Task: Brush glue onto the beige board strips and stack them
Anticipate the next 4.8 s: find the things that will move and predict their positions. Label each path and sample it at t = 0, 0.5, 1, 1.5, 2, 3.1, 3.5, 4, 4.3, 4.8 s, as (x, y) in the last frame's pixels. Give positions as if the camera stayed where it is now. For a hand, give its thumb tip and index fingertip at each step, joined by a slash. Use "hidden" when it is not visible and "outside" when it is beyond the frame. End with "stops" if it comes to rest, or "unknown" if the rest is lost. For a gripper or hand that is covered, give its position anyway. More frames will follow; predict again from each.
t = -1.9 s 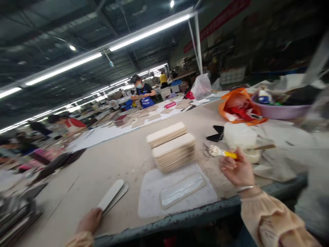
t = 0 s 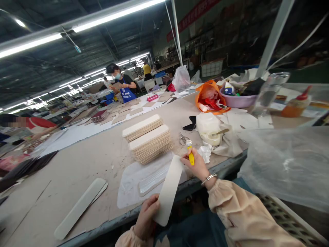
yellow-handled glue brush: (191, 155) (180, 157) (179, 158) (179, 158) (180, 158) (179, 158) (180, 155) (185, 154) (186, 161) (187, 166)
thin pale rounded strip: (169, 190) (155, 176) (155, 177) (156, 178) (157, 178) (156, 178) (153, 174) (152, 172) (152, 170) (155, 178)
glue-coated beige board strip: (153, 181) (153, 181) (153, 181) (153, 181) (153, 181) (153, 181) (154, 177) (153, 174) (153, 174) (153, 186)
left hand: (161, 202)/(163, 201) (141, 190)/(136, 189) unknown
right hand: (181, 159)/(188, 155) (175, 161)/(178, 158) (174, 163)/(176, 160) (176, 164)/(176, 160) (175, 166)/(177, 160) (176, 167)/(177, 160) (175, 163)/(178, 157) (180, 162)/(185, 157) (180, 169)/(186, 164) (180, 175)/(187, 168)

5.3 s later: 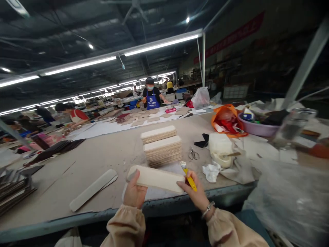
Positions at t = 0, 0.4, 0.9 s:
left hand: (142, 173)/(141, 168) (149, 181)/(146, 174) (149, 181)/(146, 176)

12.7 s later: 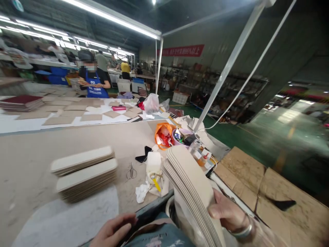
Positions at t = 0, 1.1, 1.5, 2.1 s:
stack of grey-beige board strips: (191, 194) (31, 232) (45, 233) (78, 229)
left hand: (131, 224)/(137, 220) (46, 241)/(40, 210) outside/(32, 213) (36, 240)/(51, 230)
right hand: (216, 216)/(189, 193) (87, 220)/(60, 214) outside/(85, 193) (112, 222)/(94, 206)

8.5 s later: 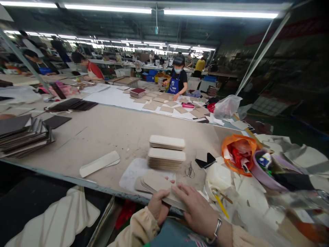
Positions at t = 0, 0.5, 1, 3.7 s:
stack of grey-beige board strips: (163, 189) (161, 201) (154, 187) hidden
left hand: (171, 191)/(169, 177) (148, 198)/(148, 194) (143, 184)/(141, 183) unknown
right hand: (185, 211)/(174, 187) (181, 212)/(177, 196) (167, 205)/(166, 184) unknown

